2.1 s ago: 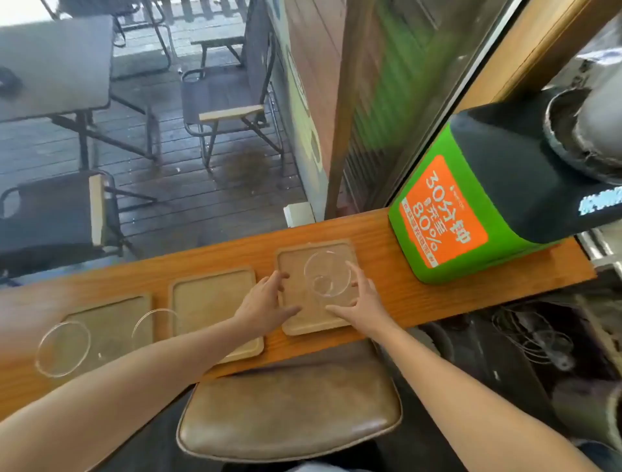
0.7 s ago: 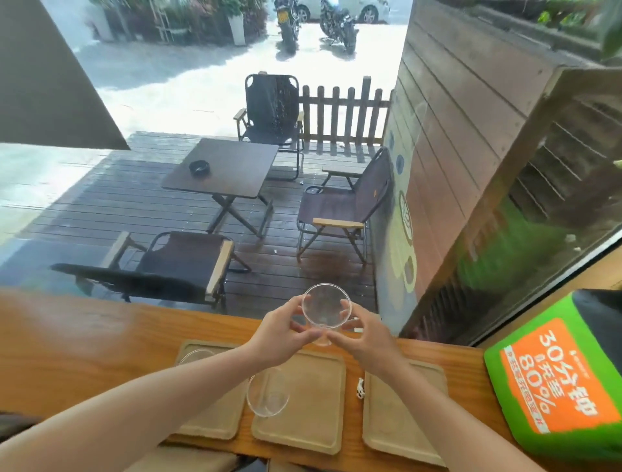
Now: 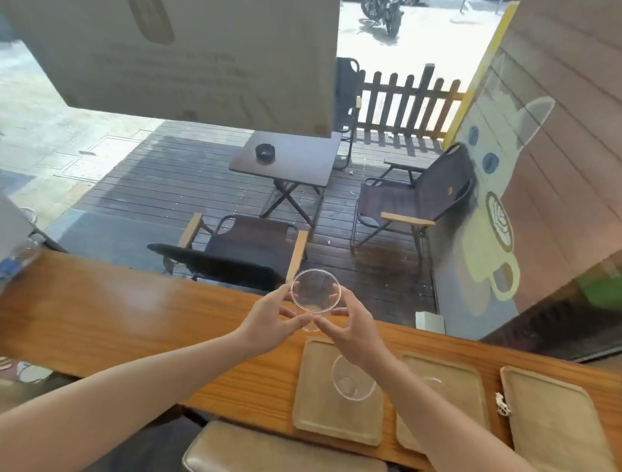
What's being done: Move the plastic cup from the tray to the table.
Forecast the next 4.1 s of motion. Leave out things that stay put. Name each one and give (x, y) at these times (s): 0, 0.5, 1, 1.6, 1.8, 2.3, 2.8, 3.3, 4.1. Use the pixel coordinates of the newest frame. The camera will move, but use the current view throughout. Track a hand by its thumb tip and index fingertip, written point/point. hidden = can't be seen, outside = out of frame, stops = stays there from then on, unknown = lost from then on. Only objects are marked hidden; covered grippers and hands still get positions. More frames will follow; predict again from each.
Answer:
clear plastic cup: (316, 295) (259, 290) (267, 303) stops
clear plastic cup: (353, 378) (353, 378) (353, 378) (353, 378) (353, 378) (353, 378) (340, 362) (328, 311) (314, 311)
left hand: (314, 315)/(307, 286) (254, 308)/(253, 277) (262, 317)/(260, 286) (253, 346)/(253, 328) (283, 362)/(285, 343) (322, 398)/(320, 359) (335, 379)/(331, 341) (327, 330)/(315, 300) (312, 330)/(302, 304)
right hand: (310, 315)/(323, 286) (249, 305)/(266, 282) (257, 314)/(276, 294) (268, 331)/(278, 319) (281, 382)/(282, 375) (346, 409)/(370, 378) (336, 379)/(355, 348) (323, 327)/(342, 303) (310, 326)/(326, 305)

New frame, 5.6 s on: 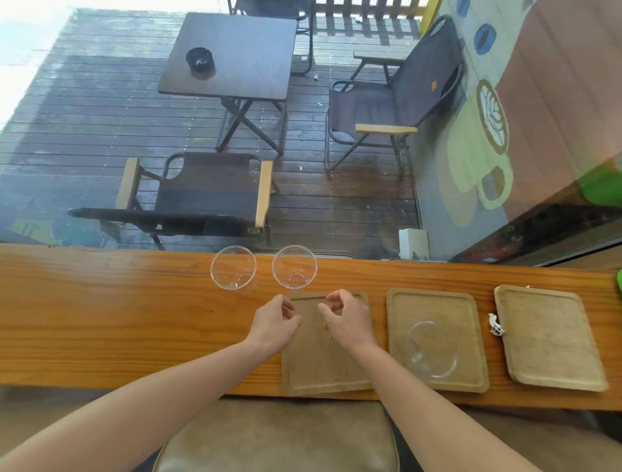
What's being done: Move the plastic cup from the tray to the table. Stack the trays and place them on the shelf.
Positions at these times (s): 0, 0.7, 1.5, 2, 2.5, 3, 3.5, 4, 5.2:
clear plastic cup: (431, 350) (431, 350) (408, 332) (269, 339) (182, 314) (179, 274) (185, 267) (177, 266) (177, 266)
left hand: (301, 315)/(295, 306) (402, 366)/(398, 344) (398, 354)/(402, 314) (265, 366)/(255, 320) (181, 338)/(171, 305) (178, 296)/(169, 267) (183, 287)/(177, 262) (199, 328)/(195, 310) (302, 346)/(286, 343)
right hand: (320, 303)/(326, 300) (435, 392)/(447, 382) (406, 359)/(423, 319) (271, 369)/(282, 321) (177, 336)/(195, 310) (172, 295)/(191, 269) (173, 285)/(198, 261) (205, 327)/(226, 306) (363, 355)/(382, 350)

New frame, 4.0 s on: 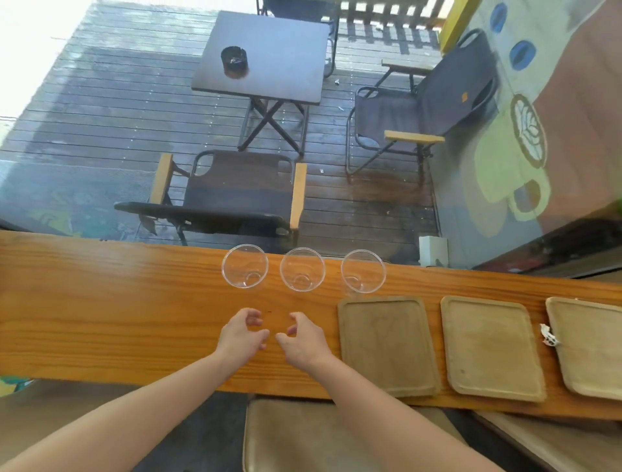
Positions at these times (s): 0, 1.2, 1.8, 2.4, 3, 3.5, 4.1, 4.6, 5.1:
square wooden tray: (388, 346) (392, 363) (442, 359) (495, 358) (495, 355) (486, 358) stops
square wooden tray: (590, 347) (590, 347) (590, 347) (590, 347) (590, 347) (590, 347) (582, 357) (576, 358) (548, 346)
left hand: (267, 332)/(261, 313) (367, 354)/(347, 350) (406, 364)/(392, 345) (465, 358)/(456, 345) (468, 352)/(463, 350) (572, 356)/(562, 350) (614, 329)/(602, 308) (603, 315)/(598, 306) (551, 323)/(549, 324)
right hand: (277, 332)/(291, 311) (427, 365)/(441, 361) (493, 373)/(498, 363) (545, 368)/(553, 361) (548, 368)/(556, 353) outside outside outside (615, 371)/outside

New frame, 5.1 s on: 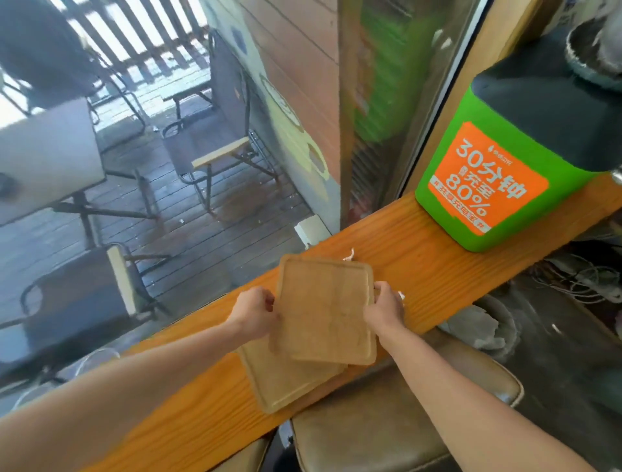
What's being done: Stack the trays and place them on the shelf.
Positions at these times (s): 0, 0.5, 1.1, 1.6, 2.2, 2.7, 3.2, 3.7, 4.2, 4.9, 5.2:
square wooden tray: (282, 370) hidden hidden hidden hidden hidden hidden outside outside outside outside
square wooden tray: (325, 309) (290, 344) (284, 354) (285, 354) (285, 358) (270, 348) (350, 382) outside outside outside outside
left hand: (272, 314)/(274, 314) (251, 374)/(246, 370) (248, 385)/(244, 379) (252, 382)/(237, 369) (250, 370)/(243, 370) (229, 359)/(221, 353) (289, 364)/(283, 339) outside/(540, 402) outside outside outside
right hand: (361, 304)/(370, 286) (325, 316)/(323, 291) (313, 326)/(312, 299) (310, 330)/(321, 303) (307, 337)/(326, 328) (294, 330)/(314, 317) (400, 393)/(414, 373) outside unknown

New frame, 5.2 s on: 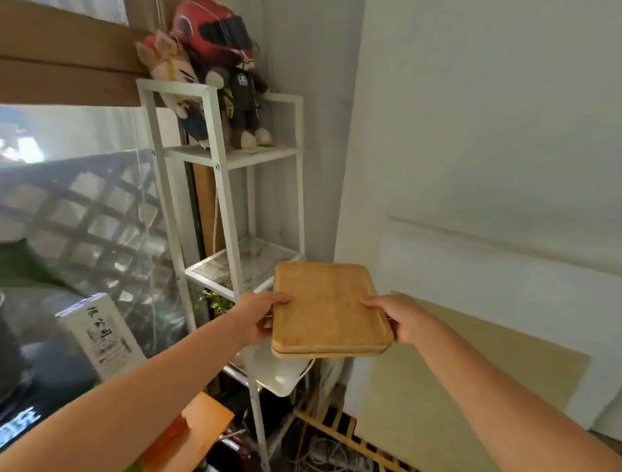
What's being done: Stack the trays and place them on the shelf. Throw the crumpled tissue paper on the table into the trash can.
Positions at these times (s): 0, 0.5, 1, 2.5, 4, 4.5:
square wooden tray: (328, 307) (291, 248) (258, 244) (256, 240) hidden hidden
left hand: (292, 301)/(286, 305) (267, 257)/(260, 260) (237, 249)/(231, 257) (262, 251)/(258, 251) outside outside
right hand: (355, 303)/(360, 308) (303, 239)/(307, 241) (268, 237)/(267, 243) (276, 241)/(281, 243) outside outside

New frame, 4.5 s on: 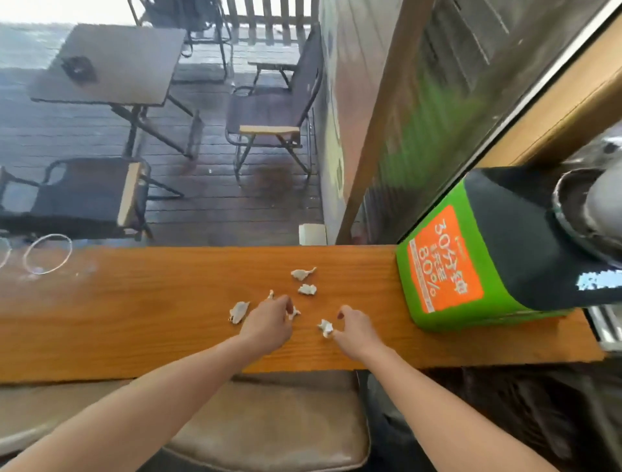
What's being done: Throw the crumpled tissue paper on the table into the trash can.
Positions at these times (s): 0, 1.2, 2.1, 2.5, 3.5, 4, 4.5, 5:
crumpled tissue with twisted tail: (302, 273) (302, 273) (302, 273) (302, 273) (302, 273) (303, 277) (304, 281) (311, 297)
crumpled white tissue: (307, 289) (307, 289) (307, 289) (311, 302) hidden hidden hidden hidden
left hand: (288, 316)/(291, 308) (281, 320)/(287, 325) (248, 302)/(244, 297) (244, 307)/(241, 311) (269, 303)/(251, 323) (284, 297)/(271, 281) (276, 295)/(269, 301) (275, 303)/(282, 299)
right hand: (333, 326)/(336, 318) (328, 325)/(323, 328) (304, 293)/(304, 276) (306, 299)/(310, 292) (311, 291)/(313, 296) (303, 277)/(302, 266) (307, 278)/(310, 281) (314, 289)/(307, 293)

